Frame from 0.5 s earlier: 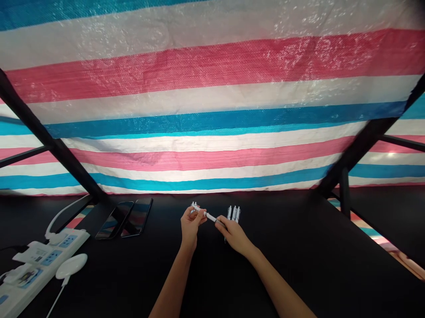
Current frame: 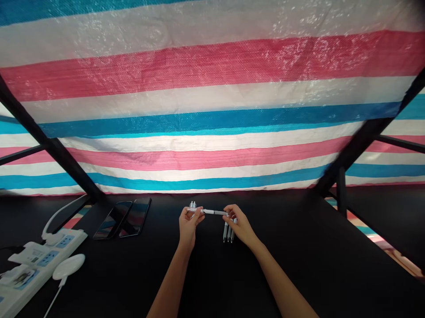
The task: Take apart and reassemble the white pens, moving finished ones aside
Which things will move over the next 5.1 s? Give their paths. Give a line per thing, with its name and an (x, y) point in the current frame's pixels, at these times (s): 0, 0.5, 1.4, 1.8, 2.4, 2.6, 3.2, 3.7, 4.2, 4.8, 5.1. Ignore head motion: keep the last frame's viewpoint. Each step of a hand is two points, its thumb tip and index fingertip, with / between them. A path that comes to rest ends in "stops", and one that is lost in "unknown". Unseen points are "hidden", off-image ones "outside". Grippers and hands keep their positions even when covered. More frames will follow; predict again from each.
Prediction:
right hand: (224, 215)/(224, 212) (223, 217)/(222, 212) (223, 218)/(219, 214) (222, 215)/(218, 219) (221, 219)/(215, 215) (220, 220)/(217, 211) (222, 216)/(219, 214) (228, 212)/(224, 210) (229, 213)/(224, 210) (222, 217)/(218, 214) (223, 215)/(220, 221)

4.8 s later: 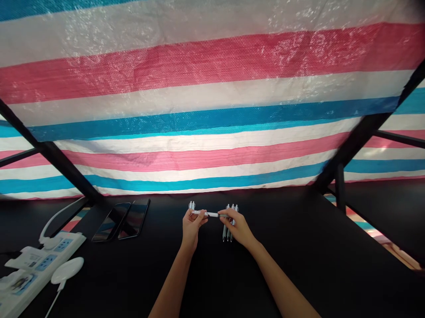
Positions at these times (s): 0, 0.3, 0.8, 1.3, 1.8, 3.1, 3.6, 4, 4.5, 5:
white pen with grey grip: (212, 215) (213, 215) (213, 216) (214, 216) (214, 216) (211, 215) (210, 214) (210, 215) (206, 217) (205, 220)
left hand: (205, 210)/(198, 215) (206, 210)/(198, 215) (207, 212)/(201, 213) (207, 212)/(202, 213) (208, 213)/(202, 214) (202, 210)/(197, 213) (198, 208)/(195, 211) (198, 208)/(195, 212) (201, 208)/(190, 198) (201, 209)/(195, 198)
right hand: (221, 216)/(217, 214) (222, 215)/(219, 220) (220, 218)/(220, 220) (220, 217)/(219, 222) (221, 214)/(221, 223) (222, 215)/(222, 223) (220, 217)/(220, 221) (220, 218)/(224, 227) (215, 226)/(220, 234) (234, 205)/(228, 214)

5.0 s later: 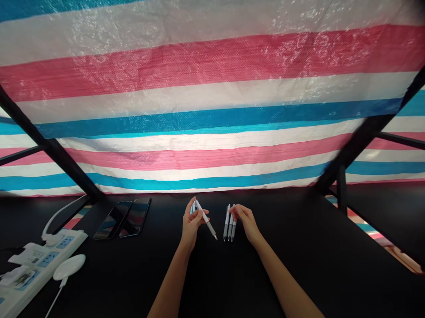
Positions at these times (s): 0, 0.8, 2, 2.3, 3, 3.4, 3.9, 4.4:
white pen with grey grip: (206, 219) (209, 223) (209, 225) (198, 219) (191, 217) (196, 219) stops
left hand: (203, 208)/(196, 197) (206, 210)/(201, 198) (207, 211)/(202, 201) (197, 207)/(192, 202) (192, 211)/(191, 207) (198, 214)/(197, 209) stops
right hand: (236, 205)/(229, 214) (237, 203)/(231, 212) (237, 203)/(231, 212) (235, 204)/(232, 213) (224, 217)/(225, 221) (223, 219)/(224, 221) (224, 219)/(222, 221) (226, 218)/(223, 218)

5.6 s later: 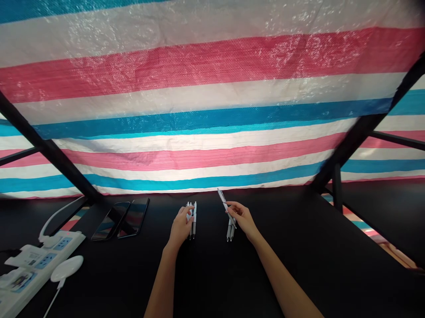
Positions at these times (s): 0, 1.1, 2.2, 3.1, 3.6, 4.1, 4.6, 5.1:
white pen with grey grip: (226, 208) (211, 221) (210, 213) (210, 212) (211, 212) (212, 210) (207, 207) (207, 208)
left hand: (192, 216)/(196, 209) (203, 211)/(205, 207) (200, 207)/(199, 207) (200, 207)/(199, 209) (205, 210)/(198, 207) (203, 208)/(201, 210) (188, 203)/(186, 208) (189, 204)/(188, 208)
right hand: (227, 207)/(225, 204) (214, 221)/(207, 231) (219, 217)/(220, 217) (222, 209)/(217, 213) (221, 212)/(218, 210) (222, 211)/(219, 210) (227, 208)/(223, 208) (228, 207)/(224, 207)

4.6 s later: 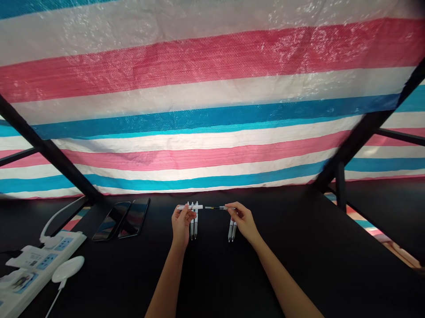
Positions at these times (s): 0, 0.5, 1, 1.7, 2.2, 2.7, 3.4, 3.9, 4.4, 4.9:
left hand: (188, 204)/(187, 209) (190, 204)/(188, 208) (194, 205)/(191, 209) (203, 208)/(200, 214) (204, 209)/(200, 214) (205, 210)/(202, 215) (201, 208)/(197, 213) stops
right hand: (229, 208)/(224, 208) (229, 207)/(225, 207) (228, 208)/(223, 208) (225, 210)/(221, 210) (226, 210)/(222, 209) (225, 210)/(221, 210) (225, 211)/(224, 210) (225, 211)/(226, 215) (226, 209)/(225, 216) (227, 209)/(227, 218)

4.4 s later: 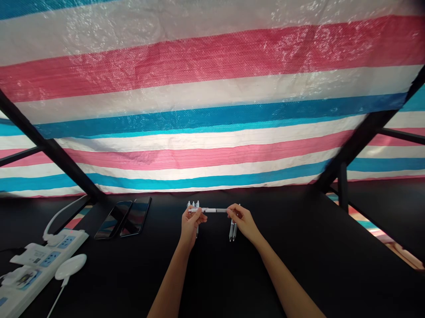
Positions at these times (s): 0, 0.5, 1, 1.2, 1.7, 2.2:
left hand: (202, 207)/(199, 212) (203, 207)/(199, 212) (203, 207)/(199, 212) (205, 208)/(201, 212) (205, 208)/(202, 209) (202, 206)/(198, 200)
right hand: (227, 209)/(227, 215) (228, 208)/(229, 218) (228, 208)/(228, 216) (229, 207)/(230, 219) (229, 206)/(234, 221) (222, 215)/(230, 230)

